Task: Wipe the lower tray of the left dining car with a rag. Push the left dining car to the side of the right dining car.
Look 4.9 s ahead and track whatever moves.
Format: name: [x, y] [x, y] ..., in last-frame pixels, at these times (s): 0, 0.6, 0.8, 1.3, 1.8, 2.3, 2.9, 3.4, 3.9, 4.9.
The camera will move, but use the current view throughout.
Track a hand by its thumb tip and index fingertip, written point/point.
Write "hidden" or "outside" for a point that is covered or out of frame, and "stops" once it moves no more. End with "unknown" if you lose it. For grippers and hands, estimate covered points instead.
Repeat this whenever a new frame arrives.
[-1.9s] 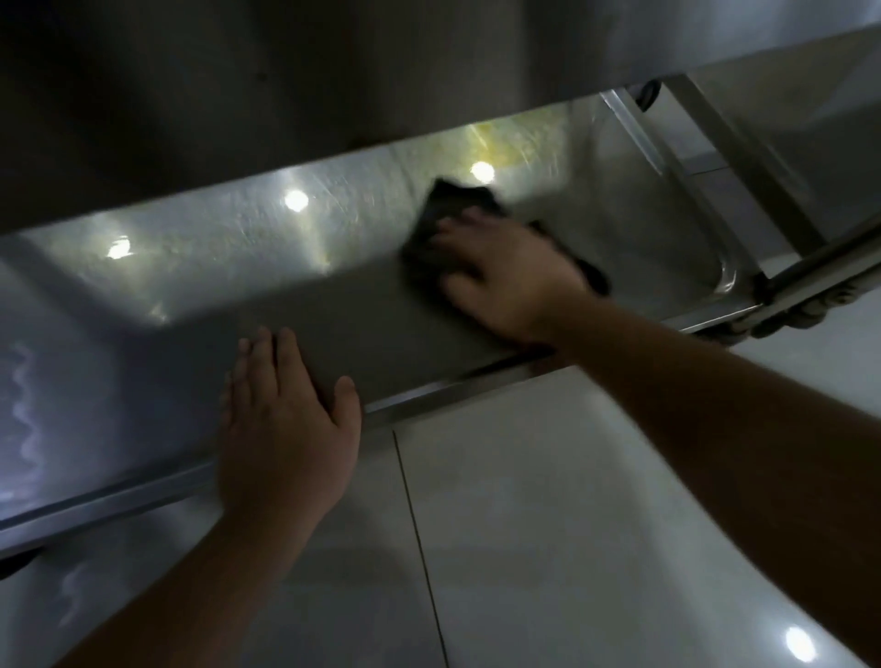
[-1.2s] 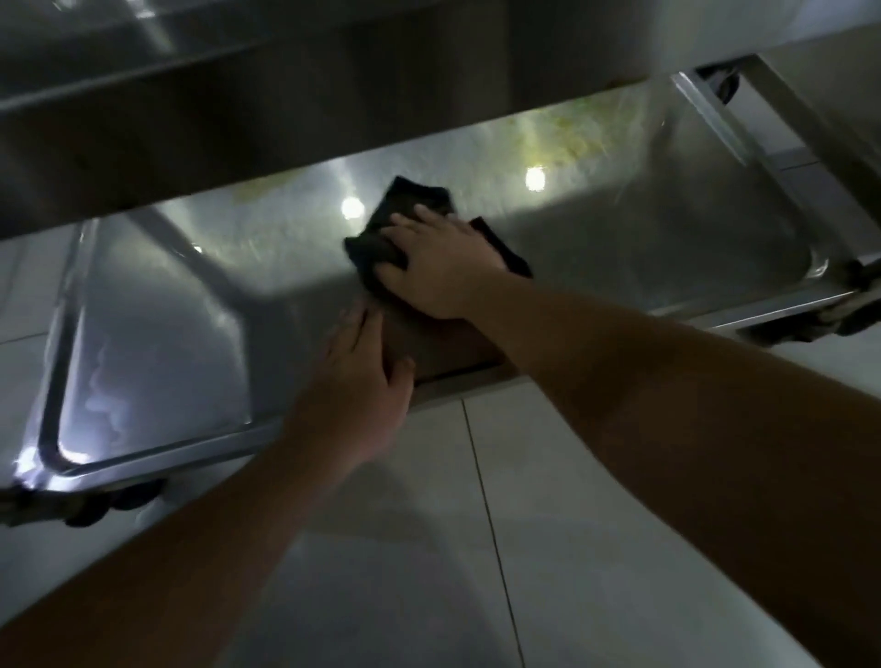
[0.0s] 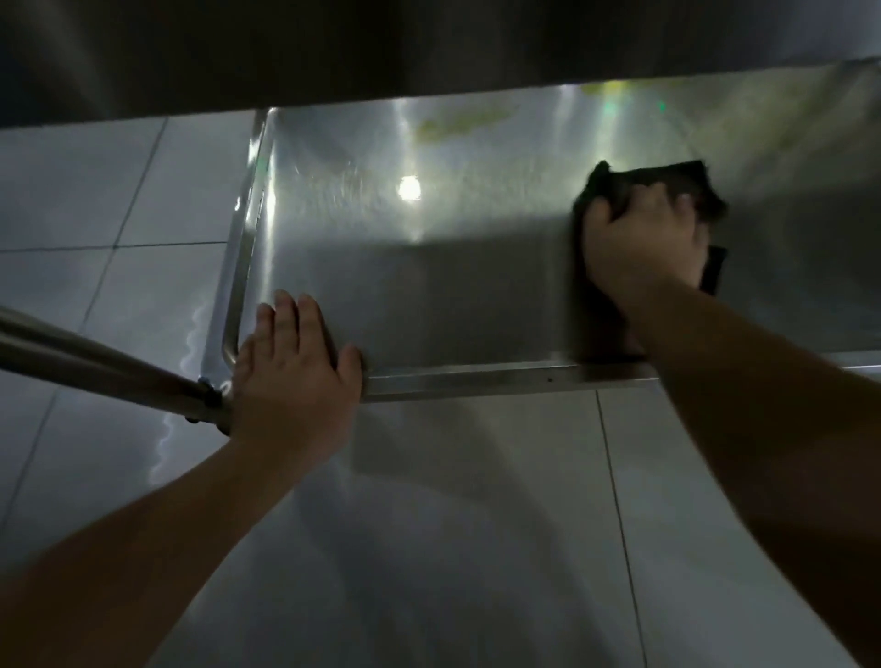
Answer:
dark cleaning rag: [650, 220] [257, 235] [345, 242] [488, 303] [749, 295] outside [700, 369] [714, 621] hidden hidden
left hand: [345, 345]/[299, 300] [355, 355]/[300, 292] [343, 341]/[296, 292] [341, 339]/[297, 299] [476, 357]/[455, 307] [603, 352]/[565, 299] [589, 364]/[576, 307] [527, 551]/[501, 520] unknown
right hand: [601, 205]/[632, 204] [218, 256]/[219, 230] [308, 259]/[306, 230] [450, 342]/[438, 297] [722, 327]/[684, 278] outside [682, 418]/[677, 372] outside/[724, 606] unknown

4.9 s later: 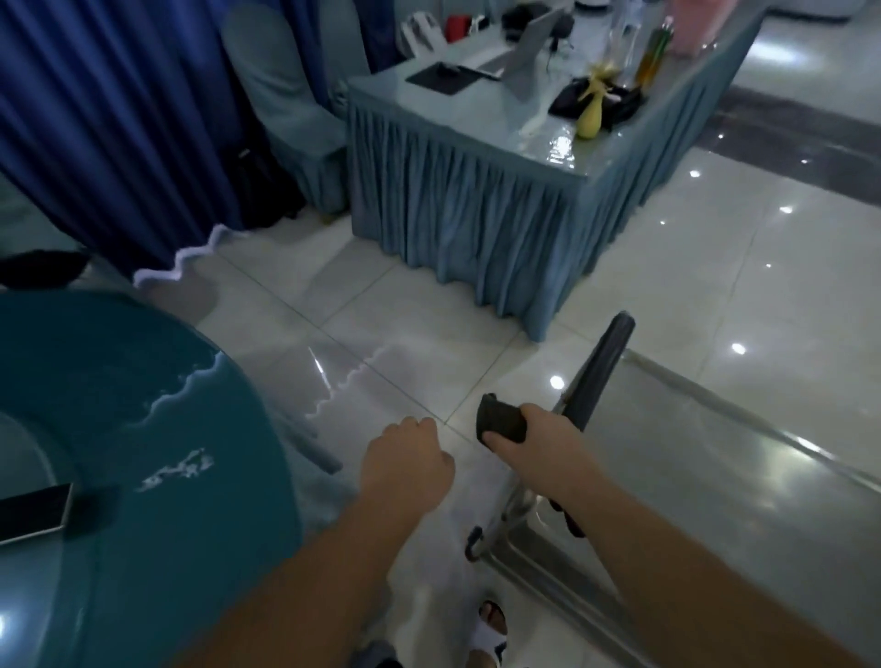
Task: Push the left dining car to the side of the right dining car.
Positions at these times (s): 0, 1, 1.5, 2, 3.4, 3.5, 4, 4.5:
dark cleaning rag: [509, 427] [554, 278] [581, 249] [672, 200] outside outside outside outside
left hand: [443, 443]/[433, 438] [493, 249]/[492, 251] [529, 219]/[529, 219] [629, 173]/[628, 172] outside outside outside outside
right hand: [482, 435]/[508, 433] [535, 275]/[554, 288] [567, 247]/[582, 256] [659, 199]/[675, 209] outside outside outside outside

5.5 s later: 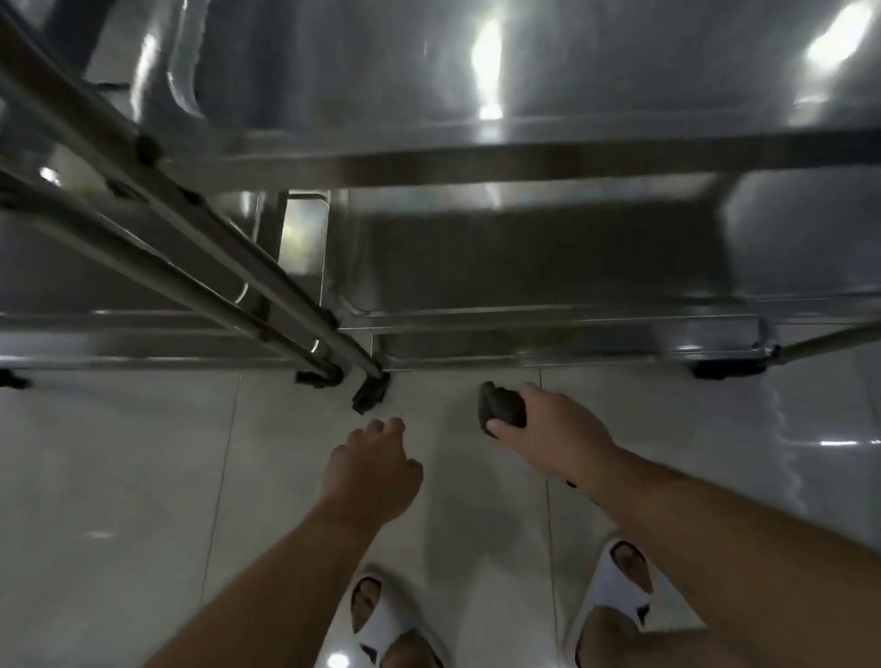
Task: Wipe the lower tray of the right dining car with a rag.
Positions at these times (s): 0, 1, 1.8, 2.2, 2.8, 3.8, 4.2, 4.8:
dark cleaning rag: [507, 410] [410, 307] [539, 332] [400, 328] [491, 278] [398, 267] [411, 342] [527, 339]
left hand: [411, 456]/[400, 427] [369, 382]/[363, 380] [371, 341]/[371, 351] [369, 342]/[372, 352] [370, 345]/[370, 354] [372, 343]/[370, 355] [369, 344]/[367, 355] [414, 399]/[403, 390]
right hand: [489, 420]/[517, 408] [399, 316]/[416, 301] [519, 334]/[538, 320] [373, 341]/[372, 317] [468, 276]/[481, 270] [382, 278]/[384, 257] [397, 361]/[388, 337] [510, 355]/[504, 329]

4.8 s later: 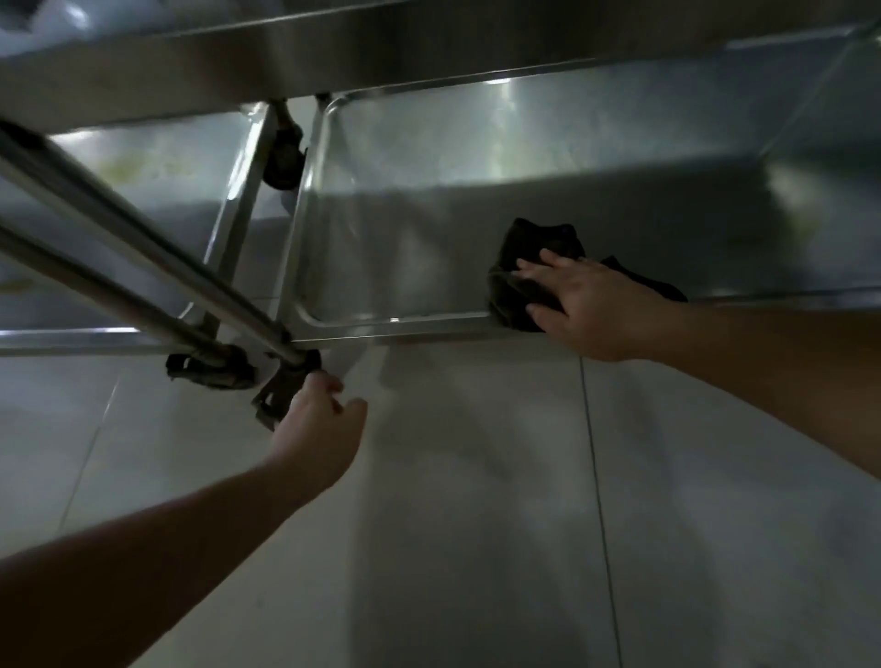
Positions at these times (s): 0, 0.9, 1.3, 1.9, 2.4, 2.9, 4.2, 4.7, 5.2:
dark cleaning rag: [557, 275] outside [777, 260] [755, 203] outside [854, 222] [747, 247] [801, 215] [470, 243]
left hand: [354, 397]/[339, 383] [525, 272]/[499, 238] [535, 270]/[493, 236] [533, 272]/[491, 236] [533, 277]/[491, 239] [536, 280]/[493, 239] [535, 281]/[498, 242] [377, 277]/[339, 245] [375, 279]/[338, 247]
right hand: [525, 304]/[513, 264] outside [738, 290]/[723, 254] [705, 219]/[712, 195] outside [817, 232]/[820, 202] [695, 254]/[715, 221] [782, 187]/[813, 205] [449, 273]/[431, 242]

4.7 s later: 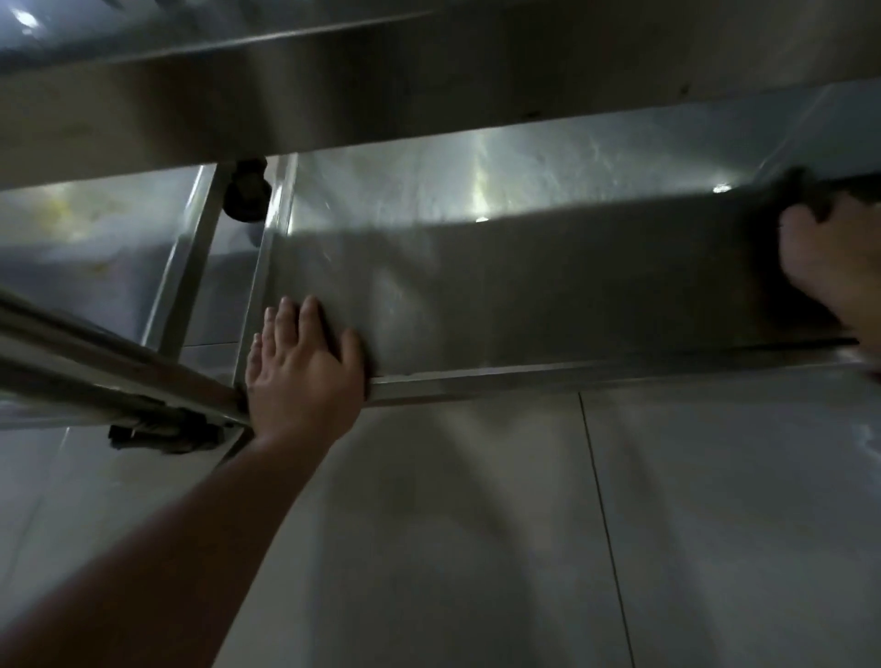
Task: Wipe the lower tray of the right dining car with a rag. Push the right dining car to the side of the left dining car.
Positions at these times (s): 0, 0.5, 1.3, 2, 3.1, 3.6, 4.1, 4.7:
dark cleaning rag: [809, 241] [452, 286] [436, 205] [665, 298] [853, 308] [560, 397] [547, 467] outside
left hand: [347, 328]/[304, 291] [345, 330]/[302, 294] [349, 331]/[304, 292] [351, 330]/[314, 296] [577, 351]/[539, 302] [468, 380]/[448, 344] [437, 438]/[414, 363] unknown
right hand: [789, 213]/[819, 229] [429, 323]/[408, 284] [390, 234]/[406, 202] [626, 323]/[611, 281] [788, 330]/[823, 320] [533, 434]/[549, 387] [526, 487]/[561, 468] unknown

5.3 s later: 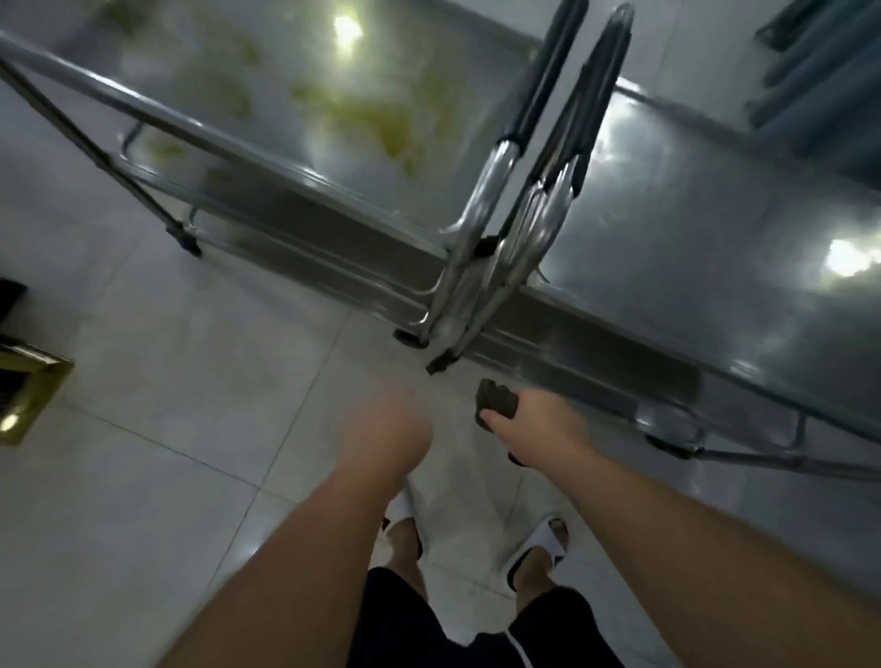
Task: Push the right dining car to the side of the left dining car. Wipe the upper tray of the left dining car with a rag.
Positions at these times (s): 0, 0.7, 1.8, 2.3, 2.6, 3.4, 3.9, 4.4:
dark cleaning rag: [500, 406] [251, 172] outside outside outside outside outside [79, 38]
left hand: [419, 414]/[408, 393] [151, 226]/[129, 213] outside outside outside outside outside outside
right hand: [480, 409]/[508, 418] [220, 179]/[268, 182] outside outside outside outside outside [30, 51]/[49, 32]

